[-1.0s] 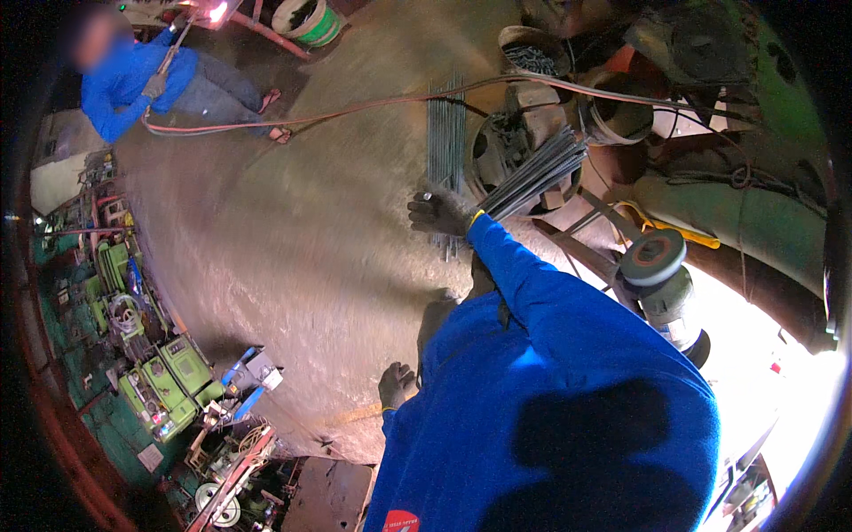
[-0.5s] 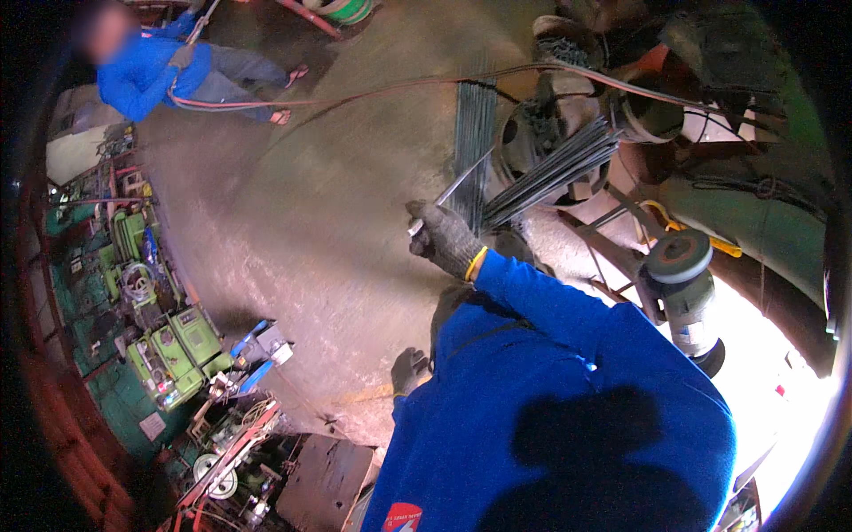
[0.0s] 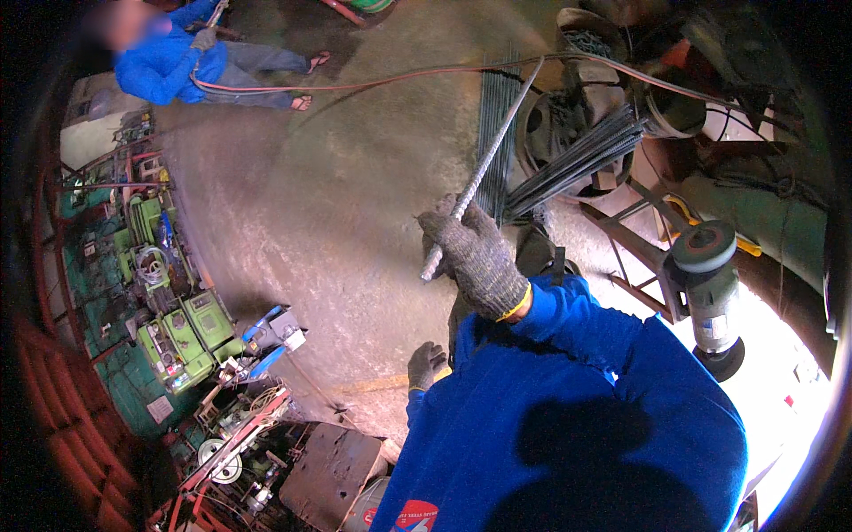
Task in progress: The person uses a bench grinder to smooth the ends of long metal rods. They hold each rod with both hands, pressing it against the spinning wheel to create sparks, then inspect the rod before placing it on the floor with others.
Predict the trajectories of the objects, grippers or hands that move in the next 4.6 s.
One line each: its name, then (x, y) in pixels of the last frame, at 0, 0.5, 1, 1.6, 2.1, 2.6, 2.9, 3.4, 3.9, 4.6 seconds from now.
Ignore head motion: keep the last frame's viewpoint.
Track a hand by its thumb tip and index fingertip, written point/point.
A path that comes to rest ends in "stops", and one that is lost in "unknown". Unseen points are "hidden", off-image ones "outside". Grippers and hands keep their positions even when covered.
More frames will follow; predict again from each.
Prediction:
long ribbed metal rod: (485, 165) (498, 146) hidden hidden hidden hidden hidden hidden hidden hidden
long ribbed metal rod: hidden hidden hidden hidden hidden hidden (609, 161) (540, 210) (487, 274) (591, 465)
left hand: (427, 346)/(432, 345) (446, 352)/(442, 344) (454, 366)/(447, 359) (448, 351)/(442, 348) (422, 341)/(427, 342) (417, 366)/(426, 371) (417, 358)/(421, 359) (411, 293)/(417, 292) (447, 287)/(446, 277) (566, 473)/(578, 468)
right hand: (428, 216)/(429, 223) (457, 180)/(456, 181) (498, 176)/(500, 166) (587, 151)/(591, 160) (615, 146)/(622, 157) (612, 153)/(617, 157) (613, 165)/(618, 169) (537, 206)/(534, 201) (490, 275)/(495, 279) (548, 487)/(572, 490)

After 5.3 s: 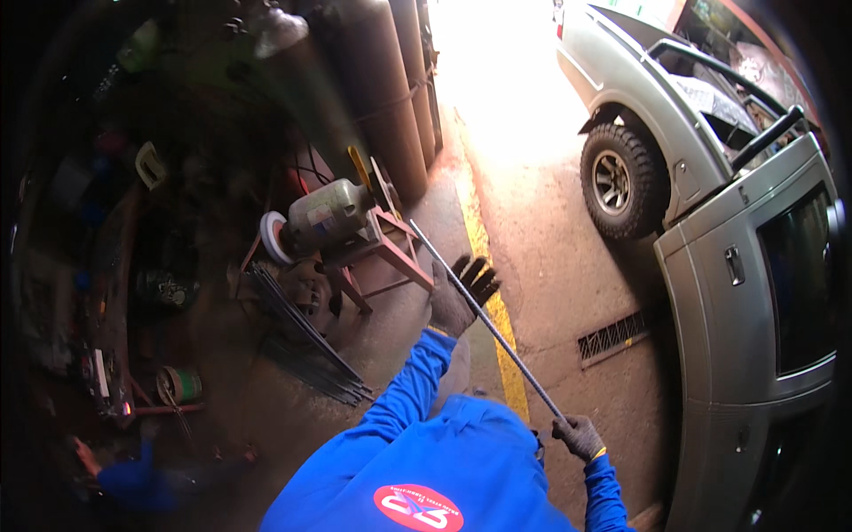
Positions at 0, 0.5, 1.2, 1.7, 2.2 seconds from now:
long ribbed metal rod: (490, 325) (481, 294) (486, 276) (486, 271) (489, 268)
left hand: (439, 261)/(467, 258) (441, 241)/(449, 248) (411, 232)/(433, 239) (405, 229)/(425, 236) (405, 228)/(422, 235)
right hand: (556, 421)/(553, 433) (555, 380)/(558, 390) (577, 331)/(577, 350) (572, 329)/(576, 343) (575, 313)/(577, 330)

